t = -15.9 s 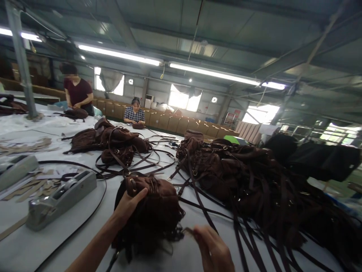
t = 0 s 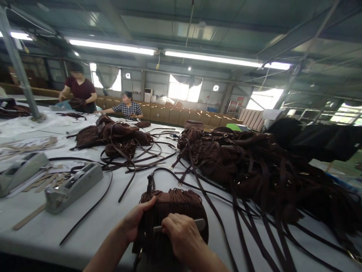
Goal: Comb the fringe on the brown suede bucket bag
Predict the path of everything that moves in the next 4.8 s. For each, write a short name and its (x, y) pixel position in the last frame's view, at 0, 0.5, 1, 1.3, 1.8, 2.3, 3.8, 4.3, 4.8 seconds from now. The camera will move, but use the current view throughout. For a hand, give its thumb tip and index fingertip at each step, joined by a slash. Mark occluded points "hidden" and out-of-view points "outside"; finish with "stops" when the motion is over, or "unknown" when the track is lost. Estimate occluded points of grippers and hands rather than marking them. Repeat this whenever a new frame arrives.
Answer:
brown suede fringed bucket bag: (173, 221) (175, 211) (168, 205) (171, 216) (174, 211) (167, 201) (168, 209) (172, 212) (152, 192)
small gray comb brush: (180, 227) (183, 219) (187, 211) (177, 203) (179, 248) (173, 224) (174, 242) (174, 232) (174, 219)
left hand: (158, 197)/(168, 206) (163, 191)/(165, 191) (162, 181)/(174, 190) (162, 185)/(172, 203) (155, 181)/(169, 190) (155, 183)/(163, 190) (155, 192)/(158, 193) (160, 199)/(157, 200) (145, 189)/(147, 188)

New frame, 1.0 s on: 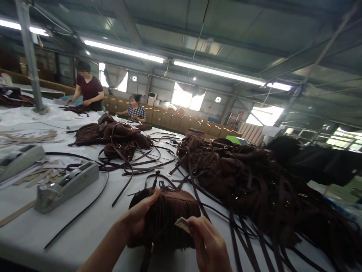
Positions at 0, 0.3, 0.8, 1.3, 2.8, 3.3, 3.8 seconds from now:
brown suede fringed bucket bag: (166, 218) (169, 230) (172, 225) (165, 213) (166, 222) (169, 225) (150, 200)
small gray comb brush: (187, 227) (177, 216) (174, 267) (171, 239) (168, 260) (170, 248) (173, 234)
left hand: (163, 191)/(174, 201) (162, 194)/(171, 215) (154, 190)/(168, 201) (155, 192)/(162, 199) (154, 202)/(157, 202) (157, 209)/(154, 210) (143, 197)/(145, 196)
right hand: (193, 228)/(186, 225) (172, 214)/(165, 218) (166, 260)/(158, 267) (178, 235)/(172, 234) (155, 257)/(150, 261) unknown

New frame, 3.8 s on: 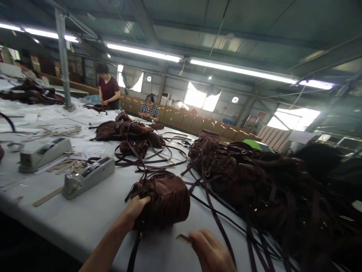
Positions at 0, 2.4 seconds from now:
brown suede fringed bucket bag: (162, 200) (161, 222)
small gray comb brush: (187, 240) (204, 248)
left hand: (156, 196)/(157, 195) (152, 189)/(153, 189)
right hand: (197, 233)/(188, 234) (212, 254)/(201, 243)

